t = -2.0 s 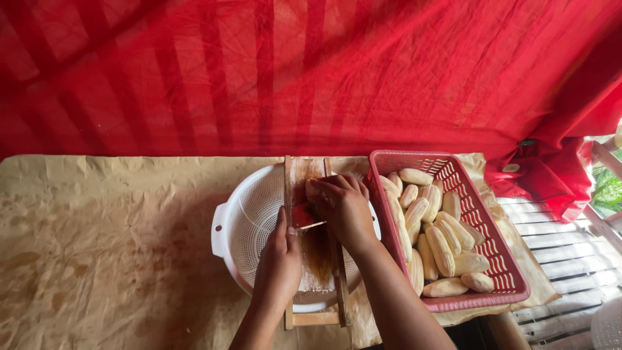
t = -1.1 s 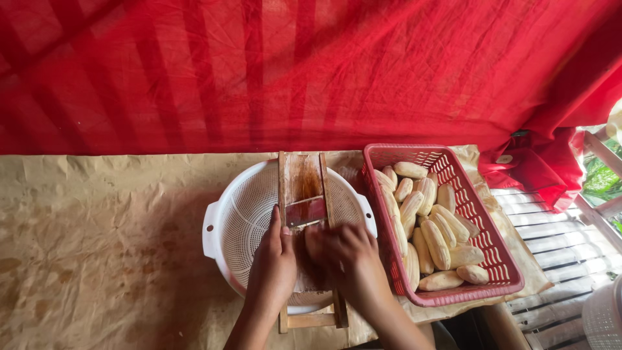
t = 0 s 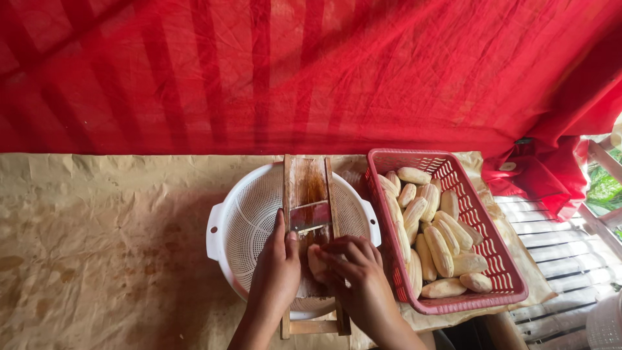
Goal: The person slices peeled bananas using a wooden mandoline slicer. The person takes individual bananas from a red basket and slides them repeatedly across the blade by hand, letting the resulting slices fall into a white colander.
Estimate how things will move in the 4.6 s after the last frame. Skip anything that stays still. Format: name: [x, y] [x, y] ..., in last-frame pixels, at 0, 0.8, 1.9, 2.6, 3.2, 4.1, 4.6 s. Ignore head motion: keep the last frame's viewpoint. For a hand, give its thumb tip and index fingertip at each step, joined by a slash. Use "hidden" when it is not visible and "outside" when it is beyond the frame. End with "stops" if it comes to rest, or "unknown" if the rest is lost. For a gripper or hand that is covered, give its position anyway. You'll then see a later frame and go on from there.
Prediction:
peeled banana piece: [317, 260] [318, 193] [315, 201] [313, 190] [315, 197] [313, 240] [315, 223]
right hand: [324, 271]/[317, 244] [317, 197]/[320, 180] [314, 207]/[315, 190] [313, 201]/[314, 185] [313, 202]/[315, 186] [314, 248]/[313, 228] [315, 229]/[315, 213]

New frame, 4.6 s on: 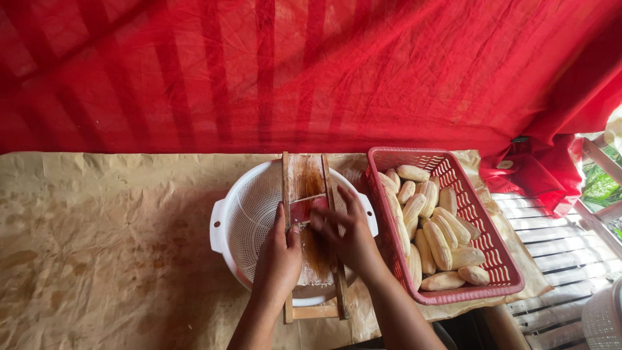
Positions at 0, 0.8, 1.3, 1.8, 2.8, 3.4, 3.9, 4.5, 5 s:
wooden mandoline slicer: [312, 233] [313, 234] [313, 232] [313, 233] [312, 234] [314, 231] [313, 230] [315, 249] [284, 221]
peeled banana piece: [317, 218] [317, 230] [320, 218] [317, 231] [314, 200] [318, 207] [318, 217] hidden hidden
left hand: [297, 229]/[279, 206] [298, 225]/[280, 202] [299, 227]/[280, 202] [298, 229]/[280, 205] [296, 228]/[278, 204] [300, 228]/[281, 204] [296, 231]/[278, 206] [300, 238]/[281, 213] [266, 199]/[274, 180]
right hand: [317, 224]/[317, 208] [318, 237]/[315, 218] [317, 225]/[321, 211] [317, 238]/[318, 222] [313, 200]/[318, 197] [318, 212]/[322, 210] [318, 220]/[323, 217] [316, 167]/[320, 163] [353, 206]/[360, 188]

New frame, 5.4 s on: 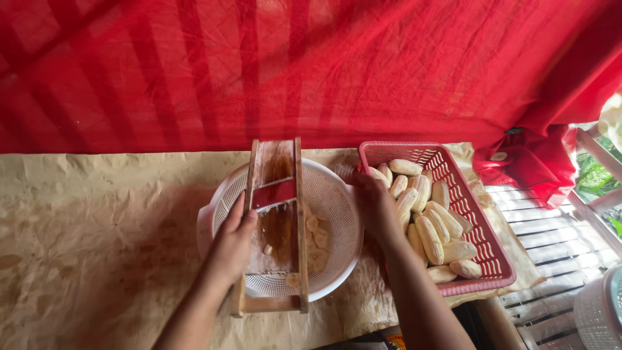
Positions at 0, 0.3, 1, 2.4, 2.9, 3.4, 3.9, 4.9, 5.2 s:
wooden mandoline slicer: [274, 222] [278, 223] [276, 218] [287, 220] [286, 220] [286, 219] [289, 219] [288, 217] [290, 225]
whole peeled banana: [379, 199] [381, 199] [370, 178] [278, 189] [249, 201] [271, 199] [269, 207] [270, 219] [288, 164]
left hand: [252, 214]/[254, 205] [264, 215]/[246, 194] [301, 254]/[290, 220] [272, 218]/[251, 195] [270, 217]/[250, 194] [270, 221]/[250, 193] [273, 221]/[253, 192] [273, 220]/[253, 194] [272, 221]/[253, 198]
right hand: [358, 195]/[356, 179] [378, 197]/[382, 185] [392, 169]/[378, 168] [295, 205]/[321, 159] [296, 217]/[318, 175] [284, 216]/[312, 172] [282, 218]/[311, 174] [294, 236]/[317, 190] [287, 172]/[315, 137]

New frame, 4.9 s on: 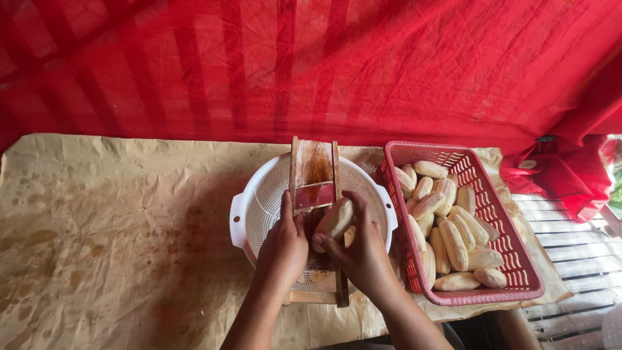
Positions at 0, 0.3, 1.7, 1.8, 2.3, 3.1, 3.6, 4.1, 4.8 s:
whole peeled banana: [333, 223] [335, 166] [333, 208] [328, 211] [329, 170] [331, 234] [333, 212] [327, 185] [328, 249]
right hand: [321, 238]/[347, 193] [317, 174]/[347, 140] [329, 212]/[345, 195] [320, 218]/[325, 191] [324, 172]/[327, 158] [323, 243]/[328, 225] [326, 221]/[323, 197] [326, 194]/[329, 174] [321, 257]/[317, 226]

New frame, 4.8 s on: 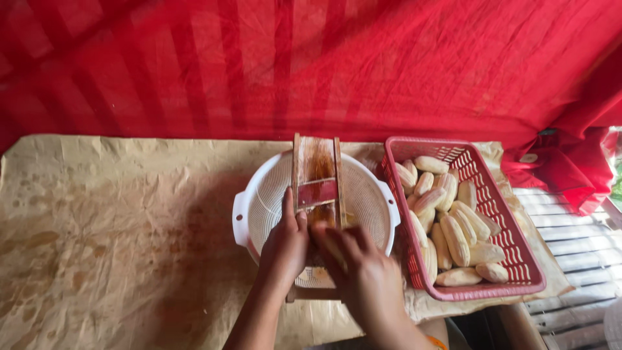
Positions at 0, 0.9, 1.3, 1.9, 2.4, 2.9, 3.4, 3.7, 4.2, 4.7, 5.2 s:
whole peeled banana: [329, 243] [327, 173] [328, 170] [324, 164] [322, 170] [326, 194] [326, 222] [324, 187] [318, 176] [319, 164] [322, 163]
right hand: [323, 251]/[318, 221] [325, 182]/[325, 164] [328, 176]/[323, 163] [326, 171]/[324, 158] [319, 176]/[319, 164] [327, 211]/[321, 185] [324, 241]/[319, 210] [325, 203]/[320, 183] [318, 185]/[318, 167] [323, 173]/[322, 157] [325, 175]/[322, 160]

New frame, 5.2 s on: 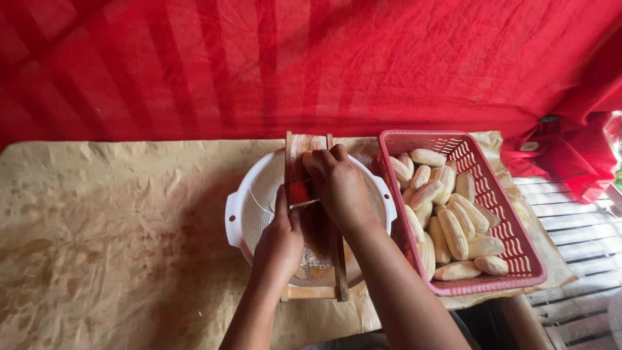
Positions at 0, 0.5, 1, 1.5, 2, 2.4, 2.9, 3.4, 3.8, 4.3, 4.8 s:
whole peeled banana: [311, 160] [310, 161] [313, 167] [315, 195] [314, 202] [314, 229] [314, 219] [314, 196] [306, 164] [309, 162] [311, 177]
right hand: [315, 172]/[311, 157] [311, 172]/[307, 163] [314, 176]/[312, 169] [318, 213]/[314, 187] [315, 227]/[309, 195] [319, 253]/[311, 223] [319, 243]/[310, 216] [317, 214]/[311, 199] [311, 170]/[306, 161] [313, 174]/[310, 167] [318, 187]/[312, 172]

